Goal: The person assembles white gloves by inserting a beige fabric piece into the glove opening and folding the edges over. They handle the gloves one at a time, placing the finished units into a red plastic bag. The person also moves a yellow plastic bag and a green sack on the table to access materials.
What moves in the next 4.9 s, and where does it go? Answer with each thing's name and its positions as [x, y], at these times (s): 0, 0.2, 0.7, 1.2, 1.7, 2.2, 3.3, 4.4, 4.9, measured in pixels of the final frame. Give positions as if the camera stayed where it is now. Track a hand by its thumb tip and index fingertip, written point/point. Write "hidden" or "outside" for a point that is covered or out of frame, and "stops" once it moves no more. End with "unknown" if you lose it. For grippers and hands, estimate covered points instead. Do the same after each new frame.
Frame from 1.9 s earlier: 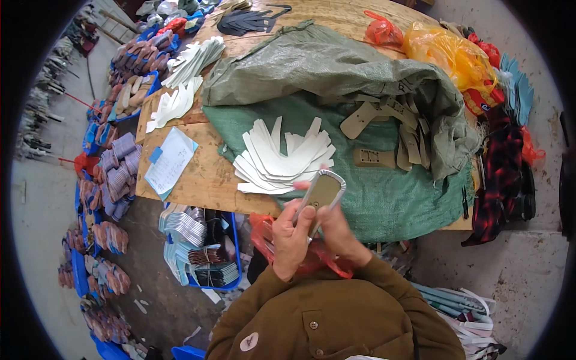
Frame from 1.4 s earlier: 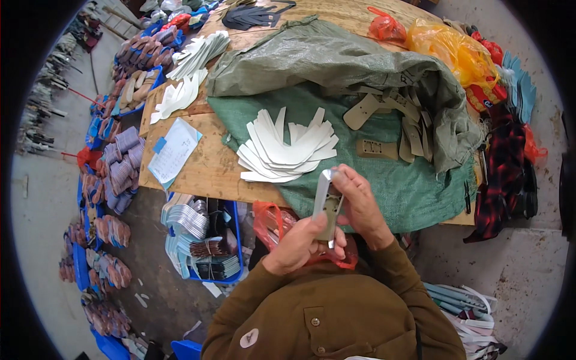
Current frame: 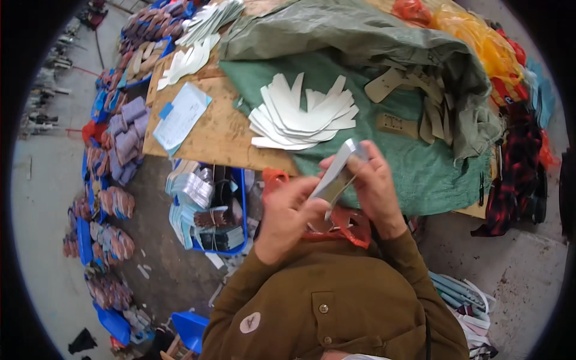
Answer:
stack of beige pieces with silver trim: [337, 175] [339, 175] [306, 213] [329, 197] [304, 215] [312, 222] hidden hidden hidden
red plastic bag: [328, 223] [313, 216] [291, 206] [298, 205] [288, 217] [285, 213] [301, 217] [301, 216] [310, 218]
left hand: [328, 195]/[321, 192] [296, 191]/[271, 181] [306, 223]/[288, 200] [317, 229]/[309, 223] [277, 234]/[278, 227] [258, 219]/[263, 222] [341, 225]/[335, 231] [320, 214]/[319, 207] [313, 211]/[305, 211]
right hand: [349, 158]/[347, 151] [346, 170]/[350, 155] [312, 218]/[306, 204] [327, 201]/[328, 179] [316, 221]/[301, 205] [325, 225]/[325, 208] [342, 218]/[336, 208] [330, 205]/[315, 194] [345, 203]/[346, 201]

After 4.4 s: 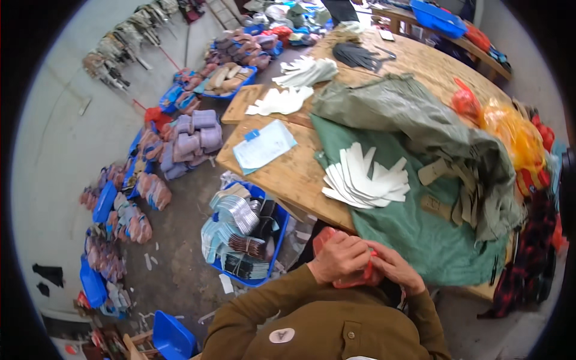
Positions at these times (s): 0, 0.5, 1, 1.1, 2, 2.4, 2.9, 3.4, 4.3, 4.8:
red plastic bag: [347, 259] [352, 263] [342, 261] [345, 261] [342, 258] [339, 258] [341, 258] [333, 257] [451, 72] [439, 77]
left hand: [363, 261]/[364, 254] [357, 258]/[351, 256] [354, 256]/[354, 263] [356, 258]/[355, 261] [357, 266]/[351, 265] [354, 260]/[356, 257] [355, 257]/[353, 255] [308, 230]/[307, 224] [326, 189]/[320, 180] [322, 189]/[310, 177]
right hand: [371, 257]/[362, 246] [383, 259]/[384, 257] [374, 270]/[376, 271] [371, 271]/[374, 272] [366, 290]/[366, 286] [360, 259]/[354, 252] [362, 257]/[359, 253] [344, 271]/[354, 262] [458, 65]/[461, 66] [474, 92]/[471, 97]

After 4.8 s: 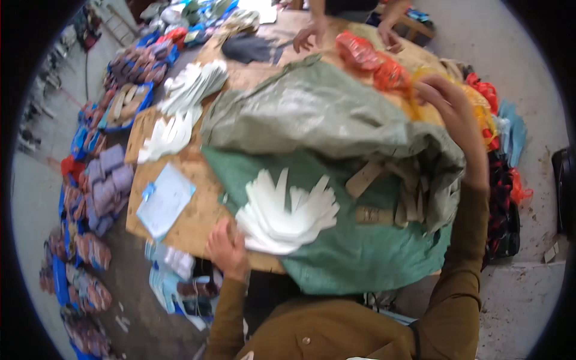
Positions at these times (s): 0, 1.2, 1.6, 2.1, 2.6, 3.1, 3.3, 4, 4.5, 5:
large stack of white and silver curved strips: [286, 219] [289, 229] [283, 232] [212, 222] [160, 251] [143, 279] [150, 279] [158, 275] [160, 283] [164, 280]
left hand: [243, 231]/[226, 220] [283, 256]/[287, 230] [268, 246]/[272, 234] [212, 231]/[211, 211] [162, 266]/[157, 244] [145, 294]/[140, 280] [151, 294]/[147, 283] [158, 286]/[156, 277] [161, 294]/[158, 287] [166, 289]/[162, 281]
right hand: [425, 86]/[419, 90] [357, 261]/[360, 254] [359, 259]/[361, 253] [361, 259]/[362, 252] [356, 238]/[356, 230] [185, 142]/[178, 128] [191, 134]/[187, 129] [179, 127]/[187, 130] [155, 142]/[156, 140] [173, 139]/[164, 134]

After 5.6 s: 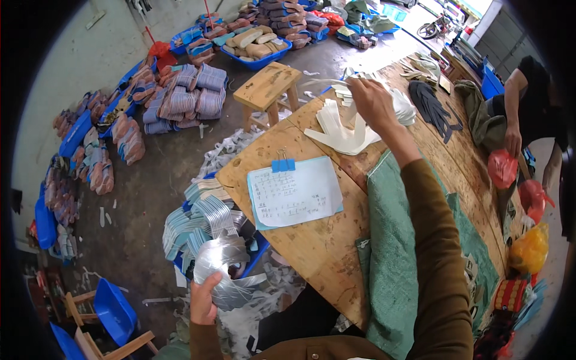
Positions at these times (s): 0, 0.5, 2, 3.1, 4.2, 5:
large stack of white and silver curved strips: [223, 267] [206, 254] [311, 133] [329, 151] stops
small stack of white curved strips: [342, 133] [341, 133] [370, 110] [426, 333] [461, 356] [461, 356]
single white curved strip: hidden hidden hidden hidden [404, 329] [398, 317]
left hand: [218, 276]/[215, 260] [201, 262]/[195, 247] [316, 163]/[310, 142] [364, 304]/[379, 292] [400, 332]/[402, 332] [397, 309]/[403, 306]
right hand: [351, 88]/[351, 83] [351, 153]/[352, 128] [374, 120]/[370, 115] [377, 338]/[401, 321] [402, 341]/[408, 340] [464, 317]/[473, 301]

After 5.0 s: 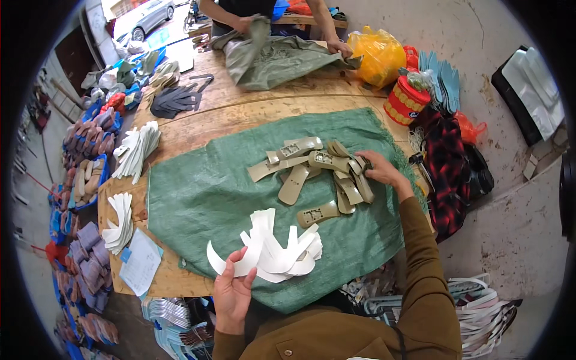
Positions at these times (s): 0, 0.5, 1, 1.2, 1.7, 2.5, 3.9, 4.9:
single white curved strip: [241, 263] [250, 264] [265, 271] [264, 272] [262, 272] [243, 265] [255, 281] [260, 306]
beige fabric piece: [360, 165] [368, 175] [296, 246] [278, 258] [280, 256] [278, 283] [263, 281] [266, 284]
left hand: [225, 262]/[238, 251] [233, 262]/[247, 250] [244, 266]/[261, 252] [245, 268]/[263, 253] [245, 267]/[264, 252] [239, 263]/[250, 262] [239, 283]/[253, 275] [254, 270]/[259, 269]
right hand: [368, 173]/[358, 154] [372, 183]/[375, 175] [289, 263]/[285, 244] [274, 272]/[266, 257] [273, 270]/[264, 256] [285, 279]/[274, 271] [276, 282]/[277, 280] [271, 295]/[260, 276]

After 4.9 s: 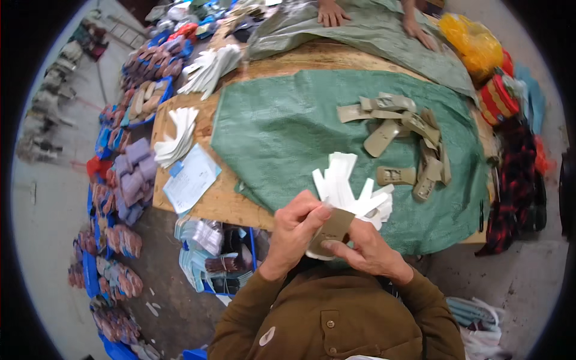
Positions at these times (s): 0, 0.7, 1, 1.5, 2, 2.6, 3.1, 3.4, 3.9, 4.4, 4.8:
single white curved strip: [317, 254] [357, 211] [345, 211] [354, 205] [357, 209] [328, 216] [334, 235] [329, 228] [322, 193] [332, 206] [328, 192]
beige fabric piece: [331, 231] [367, 203] [355, 206] [363, 200] [370, 202] [344, 208] [344, 231] [338, 228] [314, 236] [315, 239] [298, 235]
paper sheets with blue binder clip: [191, 178] [191, 178] [197, 175] [206, 139] [247, 131] [248, 137] stops
left hand: [327, 211]/[330, 212] [180, 180]/[163, 179] [186, 176]/[176, 176] [182, 146]/[173, 151] [223, 124]/[215, 124] [325, 211]/[332, 209] [339, 230]/[342, 221] [343, 235]/[348, 204] [320, 239]/[313, 226] [322, 247]/[314, 233] [300, 236]/[298, 223]
right hand: [331, 244]/[327, 221] [363, 215]/[362, 200] [350, 219]/[350, 202] [358, 213]/[358, 201] [362, 213]/[363, 200] [334, 222]/[333, 208] [343, 244]/[343, 225] [341, 232]/[336, 211] [332, 210]/[325, 211] [343, 204]/[339, 178] [345, 176]/[331, 157]

